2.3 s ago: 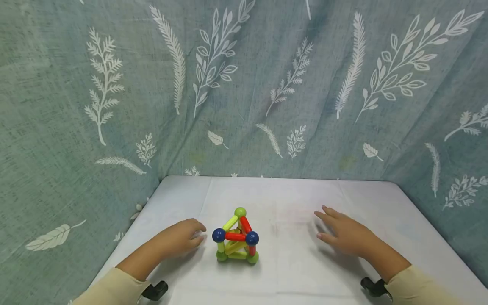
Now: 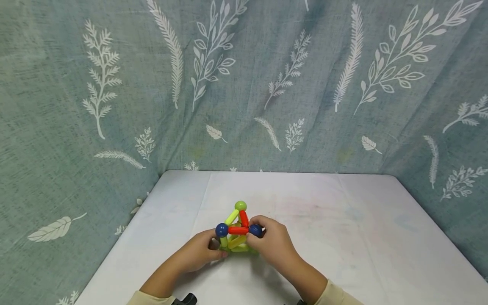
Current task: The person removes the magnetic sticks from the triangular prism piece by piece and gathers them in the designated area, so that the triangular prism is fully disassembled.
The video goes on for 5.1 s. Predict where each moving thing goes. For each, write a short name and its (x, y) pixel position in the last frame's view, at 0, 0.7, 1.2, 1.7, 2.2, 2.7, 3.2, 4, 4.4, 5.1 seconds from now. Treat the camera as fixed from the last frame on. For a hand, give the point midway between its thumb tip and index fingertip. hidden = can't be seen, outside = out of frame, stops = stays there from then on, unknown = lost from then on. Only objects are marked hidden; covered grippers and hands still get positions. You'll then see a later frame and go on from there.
blue magnetic ball: (255, 230) (256, 233) (270, 218) (288, 207) (292, 207) stops
left hand: (222, 245) (221, 245) (220, 245) (220, 246) (220, 245) (220, 242) (220, 238) (217, 232) (223, 227) (223, 229)
right hand: (239, 230) (239, 233) (251, 216) (273, 206) (278, 205) (279, 207) (280, 206) (282, 204) (281, 201) (246, 218)

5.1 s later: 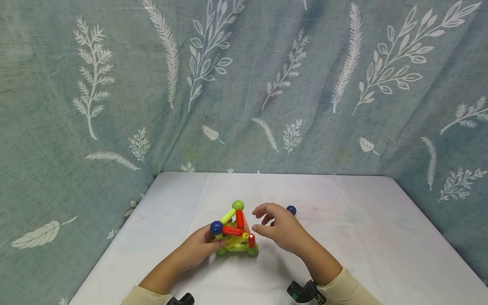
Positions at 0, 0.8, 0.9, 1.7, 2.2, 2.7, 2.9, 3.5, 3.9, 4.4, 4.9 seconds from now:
long yellow magnetic stick: (237, 240) (237, 239) (237, 238) (237, 239) (236, 239) (249, 230) (258, 224) (293, 208) (321, 206) (345, 209) (364, 213)
right hand: (243, 221) (235, 234) (234, 234) (234, 233) (236, 233) (248, 224) (257, 218) (291, 202) (319, 201) (345, 206) (363, 209)

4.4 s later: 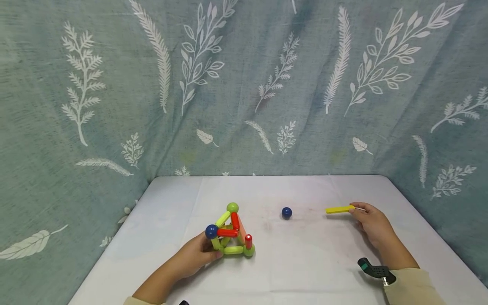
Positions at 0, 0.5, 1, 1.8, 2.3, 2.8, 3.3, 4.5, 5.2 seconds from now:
long yellow magnetic stick: (340, 209) (358, 212) stops
short red magnetic stick: (249, 241) (249, 241) (249, 241) (249, 241) (249, 241) (248, 241) (248, 240) (268, 222) (310, 206)
right hand: (340, 206) (358, 209) (359, 214) (323, 209) (273, 236) (238, 245) (237, 249) (260, 226) (302, 209)

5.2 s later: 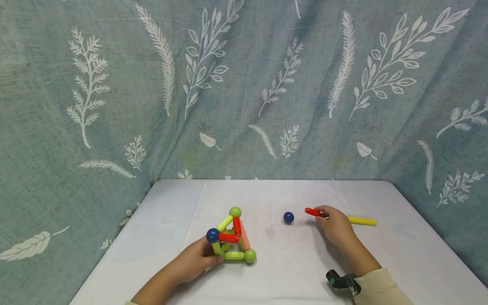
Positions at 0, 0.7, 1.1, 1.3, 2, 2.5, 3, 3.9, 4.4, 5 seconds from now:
short red magnetic stick: (229, 238) (229, 238) (229, 238) (229, 238) (229, 238) (229, 237) (230, 238) (244, 241) (285, 227) (313, 229)
right hand: (305, 214) (311, 220) (305, 213) (285, 217) (232, 236) (222, 240) (222, 241) (237, 240) (277, 228) (305, 228)

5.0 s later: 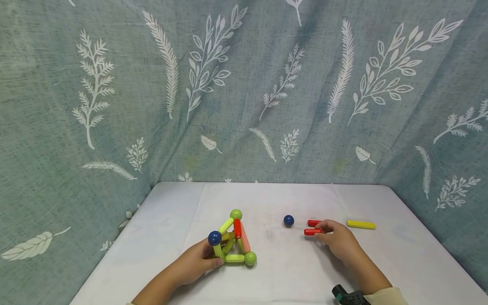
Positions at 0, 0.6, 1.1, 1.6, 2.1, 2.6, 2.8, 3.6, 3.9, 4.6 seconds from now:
short red magnetic stick: (237, 229) (237, 229) (237, 229) (237, 229) (237, 229) (237, 228) (239, 228) (251, 219) (253, 223) (268, 224)
right hand: (305, 231) (313, 232) (313, 228) (277, 230) (236, 236) (227, 233) (229, 231) (243, 219) (245, 222) (260, 223)

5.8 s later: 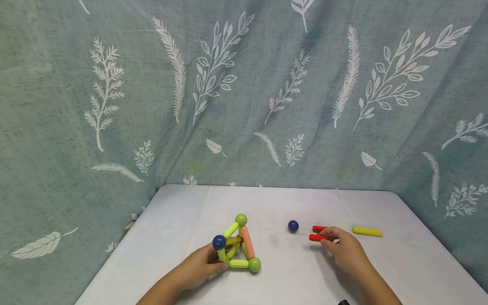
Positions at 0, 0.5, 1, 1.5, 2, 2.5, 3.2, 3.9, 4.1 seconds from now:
short red magnetic stick: (319, 238) (330, 243) stops
long pink magnetic stick: (248, 242) (248, 242) (248, 242) (248, 242) (248, 242) (248, 242) (248, 241) (257, 233) (259, 231)
right hand: (311, 238) (322, 242) (322, 241) (318, 237) (277, 250) (247, 247) (238, 250) (250, 238) (255, 234)

